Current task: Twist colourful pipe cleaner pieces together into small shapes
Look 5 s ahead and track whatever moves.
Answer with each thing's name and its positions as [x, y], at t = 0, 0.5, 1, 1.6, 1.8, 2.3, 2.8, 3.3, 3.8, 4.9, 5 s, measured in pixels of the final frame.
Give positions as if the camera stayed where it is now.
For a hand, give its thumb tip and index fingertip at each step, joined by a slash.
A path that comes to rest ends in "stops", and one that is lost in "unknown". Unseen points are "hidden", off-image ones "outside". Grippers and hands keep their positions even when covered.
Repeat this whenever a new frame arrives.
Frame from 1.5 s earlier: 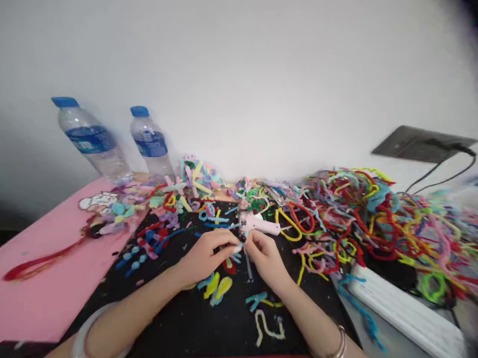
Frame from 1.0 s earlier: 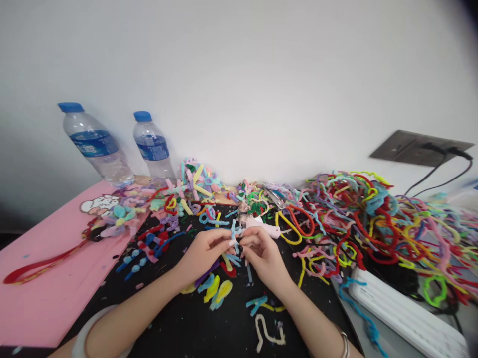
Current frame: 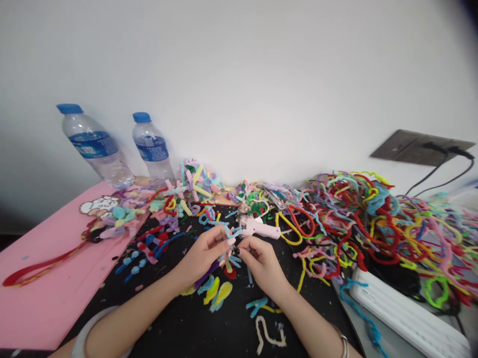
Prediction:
small light blue pipe cleaner shape: [232, 236] [229, 235] [234, 243] [234, 243] [236, 239] [237, 242] [235, 250] [233, 252] [236, 254] [237, 263] [236, 256]
left hand: [235, 240]/[231, 246] [232, 233]/[225, 245] [242, 246]/[236, 254] [241, 240]/[235, 251] [238, 236]/[234, 246] [228, 229]/[236, 241] [237, 242]/[240, 242] [237, 243]/[240, 254] [239, 245]/[237, 258] [245, 254]/[236, 258] [242, 249]/[234, 255]

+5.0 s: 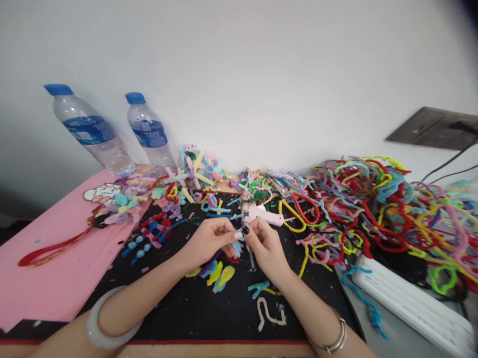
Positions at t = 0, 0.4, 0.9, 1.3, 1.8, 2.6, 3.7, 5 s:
small light blue pipe cleaner shape: [238, 242] [242, 239] [239, 229] [239, 228] [240, 236] [239, 224] [239, 239] [240, 238]
left hand: [244, 235]/[236, 240] [243, 232]/[241, 236] [240, 229]/[234, 237] [239, 226]/[234, 235] [240, 231]/[234, 240] [238, 226]/[234, 236] [238, 238]/[234, 253] [239, 235]/[232, 254]

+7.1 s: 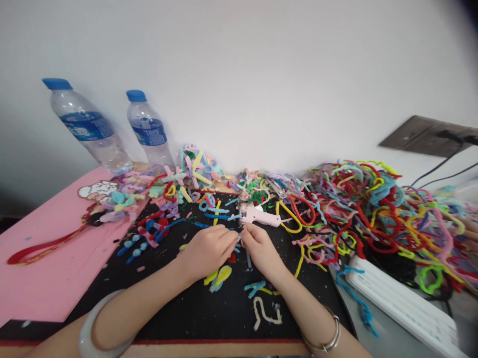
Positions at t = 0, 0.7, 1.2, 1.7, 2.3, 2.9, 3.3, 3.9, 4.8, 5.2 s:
small light blue pipe cleaner shape: [240, 237] [241, 242] [240, 242] [240, 237] [240, 245] [233, 219] [224, 210] [220, 207] [221, 208] [223, 210]
scissors with yellow and red handles: [291, 209] [291, 209] [291, 209] [291, 209] [291, 209] [290, 207] [291, 206] [269, 224] [255, 234] [255, 235]
left hand: [236, 240]/[233, 245] [240, 241]/[237, 259] [241, 240]/[234, 257] [228, 238]/[238, 243] [242, 244]/[234, 259] [233, 221]/[235, 227] [224, 212]/[227, 216] [219, 207]/[221, 207] [223, 213]/[223, 219] [222, 213]/[223, 222]
right hand: [242, 230]/[247, 242] [243, 233]/[252, 246] [245, 236]/[245, 249] [241, 228]/[247, 240] [243, 239]/[247, 253] [287, 211]/[288, 199] [301, 215]/[298, 196] [265, 227]/[271, 216] [250, 241]/[259, 235] [249, 244]/[262, 241]

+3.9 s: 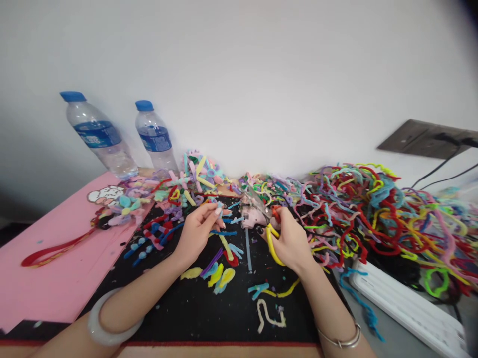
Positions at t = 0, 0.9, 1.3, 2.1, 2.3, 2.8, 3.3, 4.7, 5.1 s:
small light blue pipe cleaner shape: [223, 210] [224, 211] [225, 213] [227, 216] [226, 217] [224, 217] [225, 219] [236, 229] [240, 232]
scissors with yellow and red handles: [270, 226] [257, 236] [258, 236] [258, 237] [259, 236] [257, 233] [259, 235] [302, 209] [302, 209]
left hand: [222, 210]/[224, 210] [225, 216]/[226, 221] [225, 216]/[226, 225] [225, 217]/[223, 232] [226, 217]/[224, 232] [223, 217]/[221, 232] [226, 220]/[226, 232] [233, 229]/[235, 225] [239, 233]/[239, 239]
right hand: [267, 229]/[273, 218] [252, 244]/[261, 237] [252, 246]/[265, 243] [250, 248]/[263, 243] [251, 246]/[266, 246] [249, 247]/[259, 234] [258, 244]/[265, 242] [264, 221]/[261, 221] [247, 232]/[248, 246]

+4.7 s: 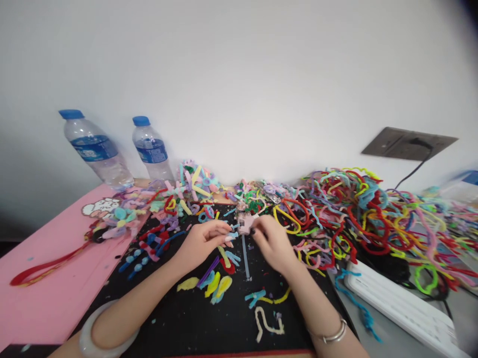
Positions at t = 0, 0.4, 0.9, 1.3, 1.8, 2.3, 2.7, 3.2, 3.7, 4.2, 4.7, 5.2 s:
small light blue pipe cleaner shape: [232, 236] [236, 238] [233, 233] [233, 232] [231, 229] [212, 215] hidden hidden hidden hidden hidden hidden
left hand: [228, 236]/[231, 232] [235, 240]/[235, 246] [232, 239]/[228, 252] [231, 238]/[225, 250] [226, 232]/[220, 244] [215, 221]/[215, 234] [216, 222]/[222, 217] [219, 225]/[221, 220] [214, 221]/[221, 214] [212, 220]/[220, 216] [195, 208]/[204, 204] [205, 214]/[214, 207]
right hand: [259, 226]/[256, 227] [243, 239]/[244, 253] [240, 238]/[239, 247] [241, 237]/[240, 246] [243, 239]/[245, 250] [230, 262]/[235, 265] [268, 222]/[264, 223] [268, 222]/[264, 219] [271, 221]/[266, 217] [260, 217]/[254, 215] [230, 220]/[225, 222] [225, 216]/[220, 210]

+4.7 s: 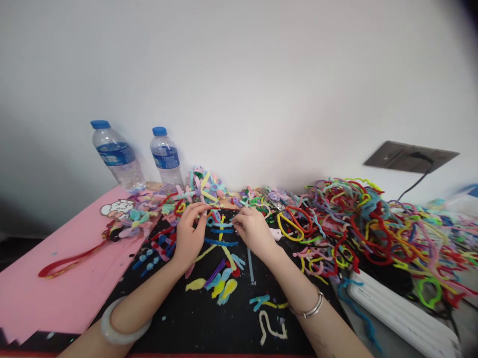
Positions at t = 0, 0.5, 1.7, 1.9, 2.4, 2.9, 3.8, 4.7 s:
left hand: [205, 213]/[213, 209] [214, 219]/[222, 213] [217, 223]/[226, 217] [218, 223]/[226, 218] [217, 223]/[226, 218] [219, 222]/[227, 219] [219, 222]/[227, 218] [264, 304]/[265, 289]
right hand: [236, 225]/[232, 227] [232, 222]/[228, 216] [265, 219]/[258, 219] [282, 211]/[274, 208] [276, 203]/[273, 201] [287, 189]/[286, 186] [245, 256]/[233, 251] [269, 227]/[273, 229]

